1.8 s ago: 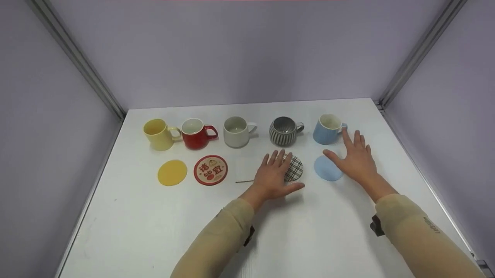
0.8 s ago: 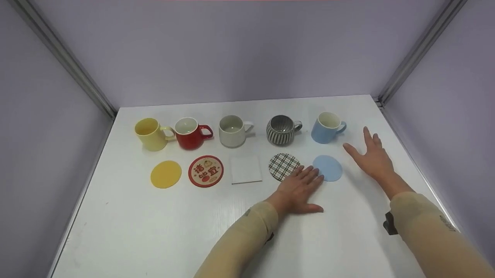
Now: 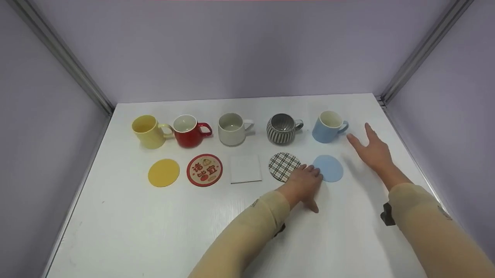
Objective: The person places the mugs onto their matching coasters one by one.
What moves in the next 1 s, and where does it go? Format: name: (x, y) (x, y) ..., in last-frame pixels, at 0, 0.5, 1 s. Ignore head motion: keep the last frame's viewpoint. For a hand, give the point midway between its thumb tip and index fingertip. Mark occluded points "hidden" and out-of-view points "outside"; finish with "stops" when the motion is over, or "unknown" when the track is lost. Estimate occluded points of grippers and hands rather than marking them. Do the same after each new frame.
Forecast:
right hand: (358, 130) (364, 121) (361, 114)

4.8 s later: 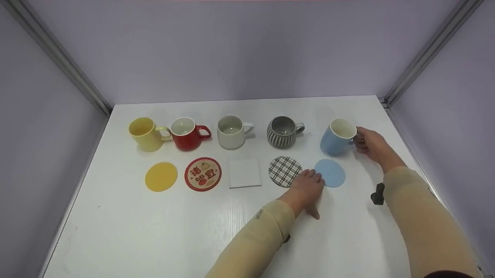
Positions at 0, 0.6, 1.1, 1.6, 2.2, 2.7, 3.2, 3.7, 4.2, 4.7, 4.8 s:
light blue mug: (339, 136) (339, 141) (339, 146) (339, 149) (340, 154) (341, 157) (339, 161) (337, 164) stops
right hand: (350, 131) (352, 137) (355, 142) (358, 145) (358, 148) (359, 152) (357, 157) (354, 159) stops

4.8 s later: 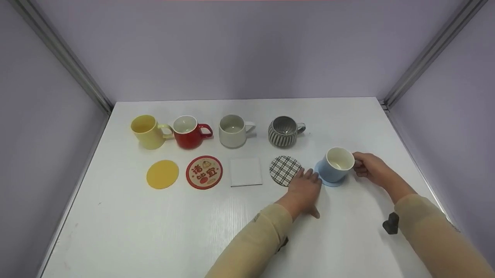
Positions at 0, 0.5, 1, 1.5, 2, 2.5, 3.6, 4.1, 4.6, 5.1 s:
right hand: (354, 160) (355, 161) (355, 161) (355, 160) (355, 158) (356, 158) (356, 159) (355, 158) (352, 156) (361, 149)

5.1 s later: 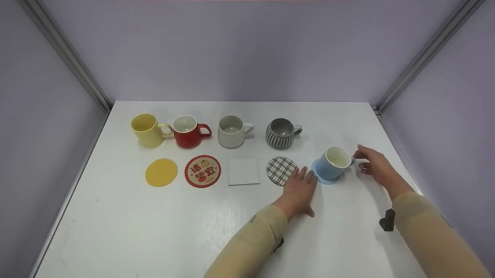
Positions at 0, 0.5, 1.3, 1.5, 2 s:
left hand: (315, 196) (307, 197) (267, 196) (268, 196) unknown
right hand: (355, 151) (373, 141) (353, 120) (343, 112) (325, 101)

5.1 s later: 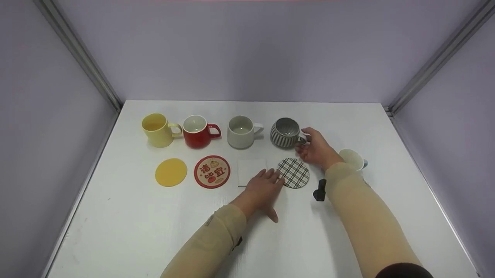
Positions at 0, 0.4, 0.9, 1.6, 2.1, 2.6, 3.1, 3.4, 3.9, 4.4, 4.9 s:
gray striped mug: (285, 133) (285, 132) (284, 131) (284, 131) (286, 129) (287, 130) (289, 131) (290, 135) (293, 139) (289, 146) (288, 151)
right hand: (299, 133) (298, 136) (297, 135) (298, 135) (302, 134) (305, 134) (308, 137) (310, 139) (312, 141) (309, 147) (307, 153)

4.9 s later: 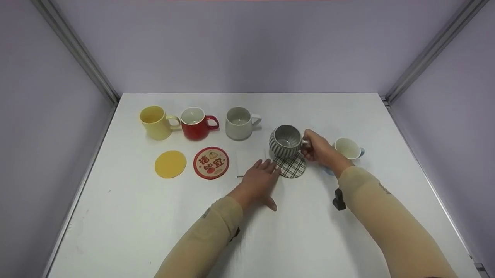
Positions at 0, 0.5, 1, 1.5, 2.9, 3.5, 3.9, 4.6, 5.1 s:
gray striped mug: (285, 141) (288, 147) (290, 151) (290, 152) stops
right hand: (305, 142) (307, 148) (310, 152) (311, 154) (312, 157) (312, 159) (312, 162) (308, 165) (303, 165)

